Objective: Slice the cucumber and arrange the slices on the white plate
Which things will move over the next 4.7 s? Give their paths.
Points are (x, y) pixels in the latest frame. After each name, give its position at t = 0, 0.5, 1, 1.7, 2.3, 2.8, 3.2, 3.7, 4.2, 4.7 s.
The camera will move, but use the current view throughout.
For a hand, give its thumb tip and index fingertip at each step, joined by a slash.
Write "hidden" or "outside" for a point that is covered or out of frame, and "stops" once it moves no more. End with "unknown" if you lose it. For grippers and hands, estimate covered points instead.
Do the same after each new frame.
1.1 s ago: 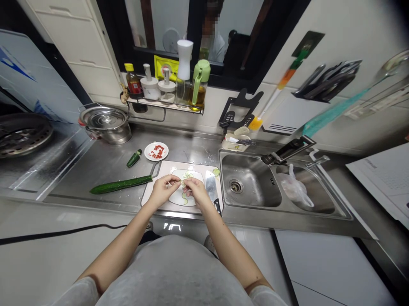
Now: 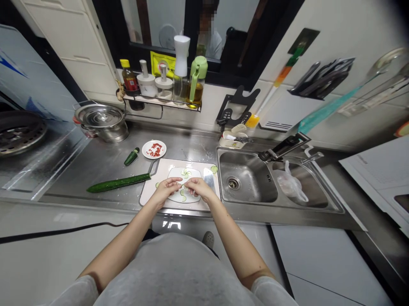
small cut cucumber slice piece: (183, 185) (183, 191) stops
round cucumber slice: (157, 184) (157, 184) (157, 184) (157, 184) (157, 184) (157, 184) (157, 184) (157, 184) (162, 185) (174, 183)
left hand: (182, 185)/(182, 180) (181, 192)/(181, 191) (181, 194)/(182, 194) (182, 194)/(182, 195) (182, 194)/(181, 193) (179, 194)/(179, 193) (179, 193)/(179, 191) (157, 188)/(157, 182) (159, 185)/(160, 186) (174, 181)/(172, 181)
right hand: (184, 185)/(187, 187) (185, 191)/(188, 193) (186, 194)/(187, 193) (190, 195)/(190, 193) (187, 195)/(183, 193) (186, 196)/(182, 193) (185, 195)/(183, 190) (195, 193)/(192, 190) (194, 191)/(191, 189) (183, 184)/(181, 179)

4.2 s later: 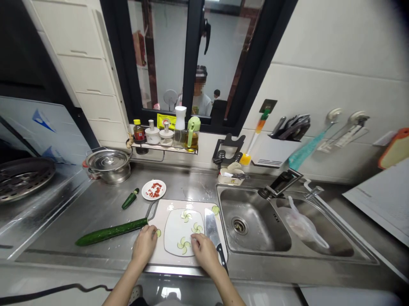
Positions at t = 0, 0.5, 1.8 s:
round cucumber slice: (158, 233) (172, 230) hidden
left hand: (154, 233)/(156, 232) (171, 227)/(170, 227) (171, 229)/(175, 230)
right hand: (194, 239)/(190, 236) (181, 230)/(179, 224) (172, 226)/(177, 233)

